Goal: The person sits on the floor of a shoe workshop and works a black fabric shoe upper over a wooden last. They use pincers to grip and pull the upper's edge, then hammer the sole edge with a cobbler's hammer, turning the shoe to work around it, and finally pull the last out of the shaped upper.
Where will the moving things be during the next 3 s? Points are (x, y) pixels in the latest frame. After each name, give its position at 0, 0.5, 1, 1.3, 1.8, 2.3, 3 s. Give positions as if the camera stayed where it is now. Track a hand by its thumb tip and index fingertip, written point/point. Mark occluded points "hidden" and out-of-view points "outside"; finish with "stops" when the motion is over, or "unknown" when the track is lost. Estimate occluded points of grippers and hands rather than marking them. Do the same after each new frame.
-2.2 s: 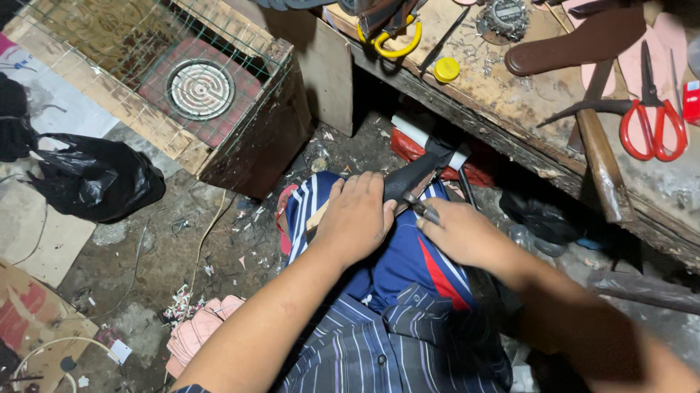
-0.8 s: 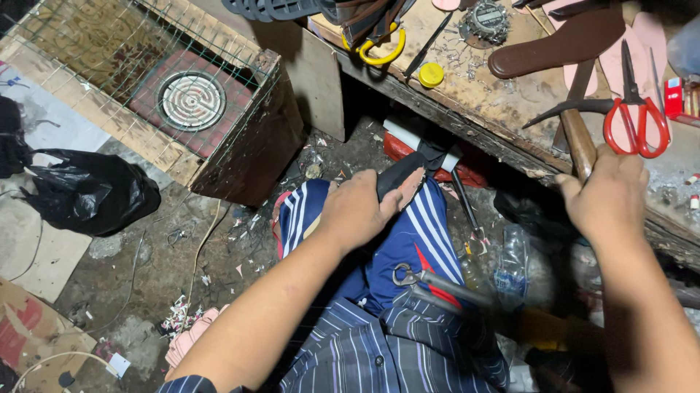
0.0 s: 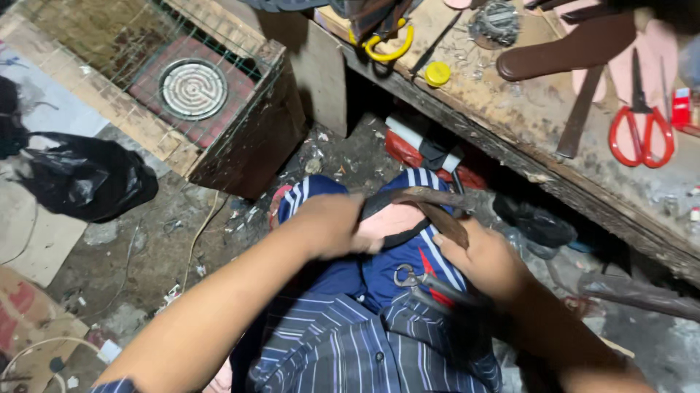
black shoe upper on wooden last: (388, 221) (369, 221) (359, 216) (357, 215) (370, 213) (367, 208) (356, 230)
cobbler's hammer with wooden handle: (443, 218) (393, 238) (366, 234) (356, 225) (432, 214) (607, 146) (522, 158)
left hand: (372, 250)/(356, 212) (337, 267)/(323, 223) (341, 246)/(321, 197) (342, 246)/(313, 192) (340, 249)/(330, 203) (332, 248)/(316, 199) (330, 246)/(324, 213)
right hand: (441, 244)/(453, 232) (407, 257)/(424, 243) (387, 249)/(383, 211) (385, 250)/(383, 211) (459, 230)/(465, 225) (592, 182)/(630, 177) (365, 267)/(361, 218)

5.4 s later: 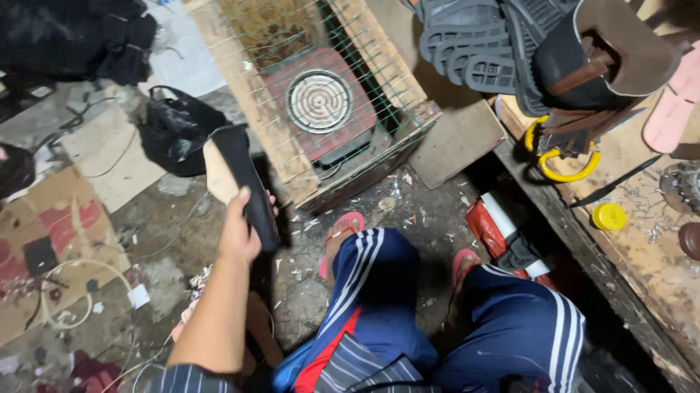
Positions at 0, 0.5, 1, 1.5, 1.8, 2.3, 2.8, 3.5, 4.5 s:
black shoe upper on wooden last: (241, 183) (301, 237) (330, 262) (341, 265) (349, 270) (353, 253) (341, 260) (379, 305) (397, 284)
metal pincers with grey handles: hidden (507, 392) outside hidden hidden hidden (659, 364) hidden outside
left hand: (247, 182)/(252, 171) (256, 200)/(302, 198) (286, 185)/(315, 186) (329, 220)/(349, 218) (338, 232)/(358, 228) (345, 205)/(366, 207) (302, 177)/(325, 187) (389, 251)/(381, 251) (410, 210)/(395, 228)

